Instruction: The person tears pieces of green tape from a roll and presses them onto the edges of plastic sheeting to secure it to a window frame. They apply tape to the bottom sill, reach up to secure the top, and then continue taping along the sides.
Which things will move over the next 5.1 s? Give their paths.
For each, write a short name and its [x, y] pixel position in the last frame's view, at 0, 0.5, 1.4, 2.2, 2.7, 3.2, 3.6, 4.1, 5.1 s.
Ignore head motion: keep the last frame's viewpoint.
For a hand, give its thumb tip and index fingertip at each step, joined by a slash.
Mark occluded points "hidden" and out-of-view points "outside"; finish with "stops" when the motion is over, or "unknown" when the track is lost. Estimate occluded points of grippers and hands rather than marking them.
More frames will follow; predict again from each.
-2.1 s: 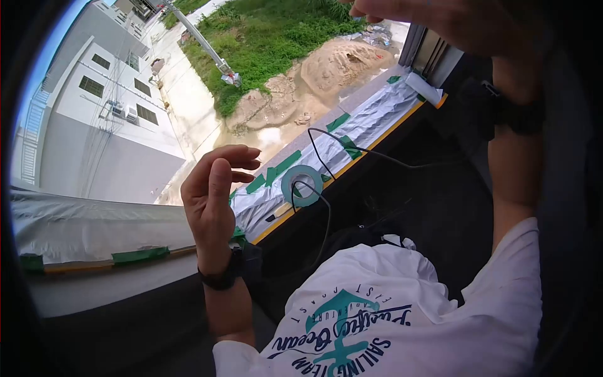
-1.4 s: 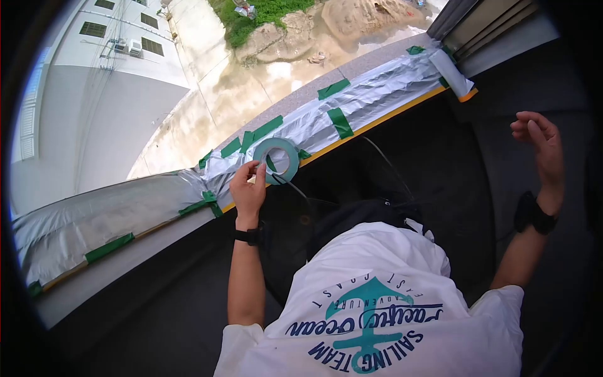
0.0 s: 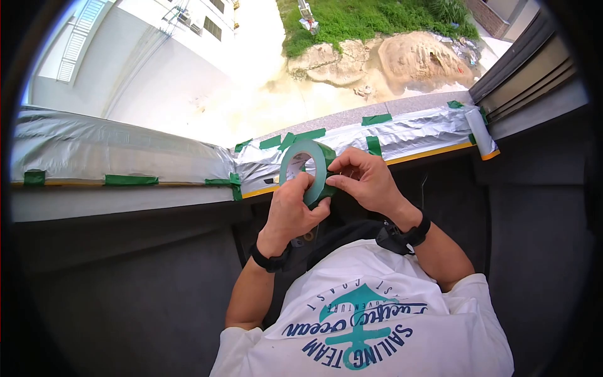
roll of green tape: [307, 172] [306, 165] [306, 183] [303, 170] [304, 172] [304, 165] [305, 159] [305, 153] [402, 138]
strip of green tape: hidden hidden hidden hidden hidden hidden hidden [458, 171] [497, 215]
left hand: [326, 200]/[313, 190] [311, 199]/[302, 179] [327, 187]/[333, 166] [328, 166]/[327, 164] [324, 176]/[323, 173] [325, 179]/[323, 178] [327, 177]/[326, 183] [313, 167]/[317, 136] [418, 160]/[425, 134]
right hand: [330, 180]/[332, 172] [321, 173]/[327, 172] [337, 167]/[340, 160] [391, 149]/[391, 145] [339, 182]/[335, 153] [332, 179]/[341, 178] [336, 187]/[341, 186] [459, 158]/[456, 156] [503, 201]/[497, 203]

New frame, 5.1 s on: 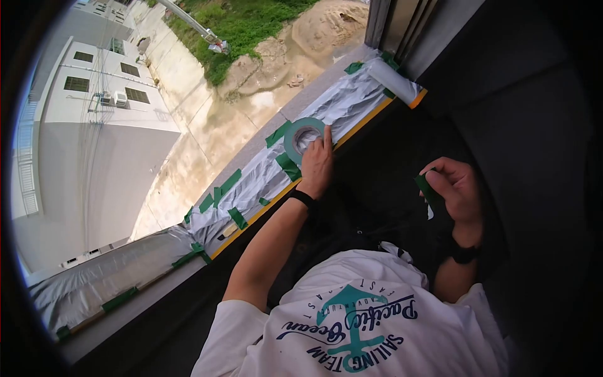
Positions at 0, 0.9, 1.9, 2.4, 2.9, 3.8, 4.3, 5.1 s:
strip of green tape: [428, 193] [294, 299] [115, 376] hidden hidden hidden hidden hidden
left hand: [334, 153]/[324, 126] [206, 265]/[198, 249] outside/[123, 372] unknown
right hand: [429, 173]/[422, 178] outside/[214, 188] outside/[95, 369] unknown

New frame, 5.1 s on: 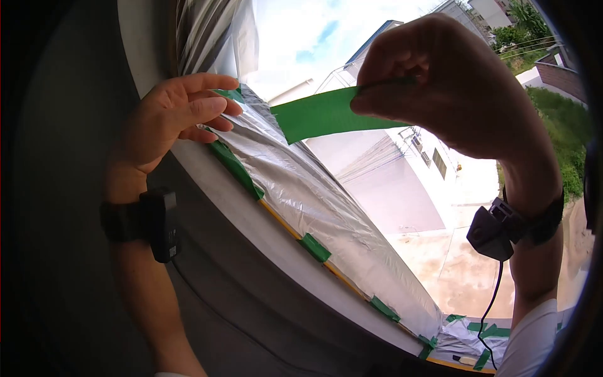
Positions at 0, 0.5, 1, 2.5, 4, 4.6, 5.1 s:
strip of green tape: [334, 113] hidden hidden [256, 14] [275, 20] [260, 29] [265, 22]
translucent plastic sheeting: [219, 38] [230, 35] [241, 32] [195, 34] [195, 44] [194, 49] [192, 49]

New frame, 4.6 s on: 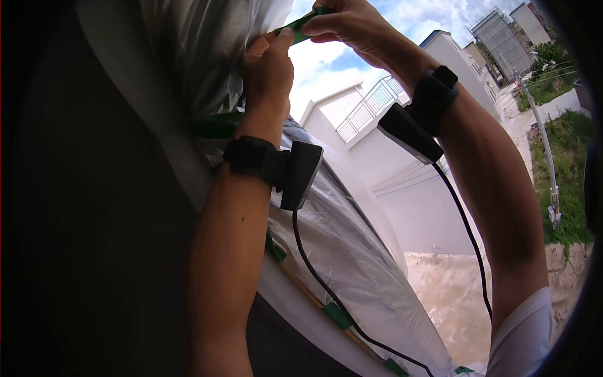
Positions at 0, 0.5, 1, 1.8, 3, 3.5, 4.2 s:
strip of green tape: [300, 28] [306, 19] [273, 16] [279, 13] [269, 25] hidden hidden
translucent plastic sheeting: [217, 52] [216, 51] [214, 48] [215, 49] [228, 54] [228, 48] [284, 69]
left hand: [287, 29]/[285, 31] [280, 36]/[279, 34] [281, 36]/[278, 33] [265, 23]/[277, 36] [264, 27]/[287, 29] [284, 31]/[283, 27] [332, 139]/[341, 130]
right hand: [303, 26]/[312, 21] [314, 13]/[325, 7] [276, 16]/[286, 10] [290, 8]/[287, 7] [272, 9]/[263, 11] [256, 28]/[248, 24] [325, 49]/[324, 42]

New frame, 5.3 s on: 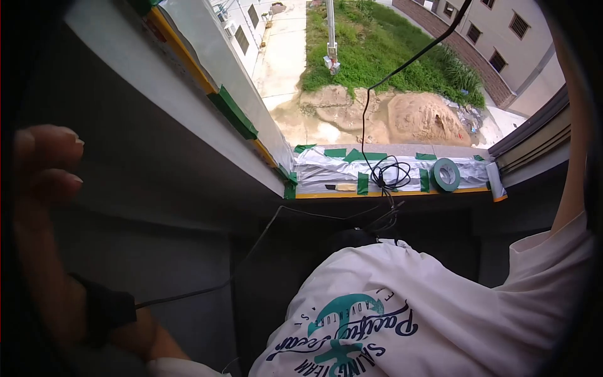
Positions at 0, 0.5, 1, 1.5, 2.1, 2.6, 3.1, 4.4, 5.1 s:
roll of green tape: [445, 175] [445, 175] [445, 175] [445, 175] [446, 172] [457, 166] [467, 174] [409, 196] [434, 191]

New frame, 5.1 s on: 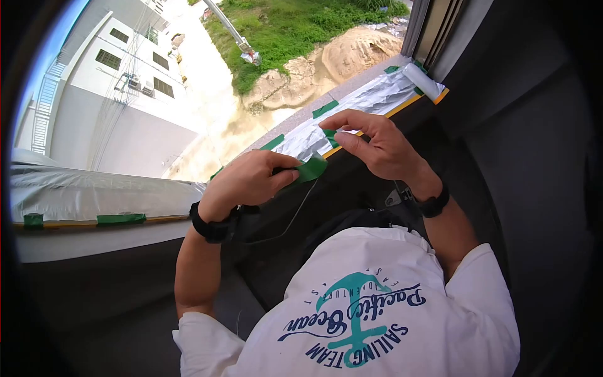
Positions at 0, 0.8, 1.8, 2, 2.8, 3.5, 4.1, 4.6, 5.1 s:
roll of green tape: [278, 175] [278, 191] [272, 191] [276, 191] [282, 193] [282, 228] [283, 230] [290, 218] [302, 149]
left hand: [292, 174]/[294, 171] [299, 195]/[298, 192] [296, 182]/[299, 183] [295, 180]/[296, 179] [298, 179]/[298, 180] [295, 206]/[300, 211] [297, 208]/[302, 214] [289, 194]/[295, 199] [328, 160]/[320, 134]
right hand: [341, 133]/[332, 125] [317, 186]/[315, 183] [303, 175]/[314, 174] [306, 173]/[310, 163] [308, 175]/[310, 174] [302, 209]/[304, 207] [305, 210]/[304, 207] [308, 200]/[310, 199] [401, 143]/[403, 145]

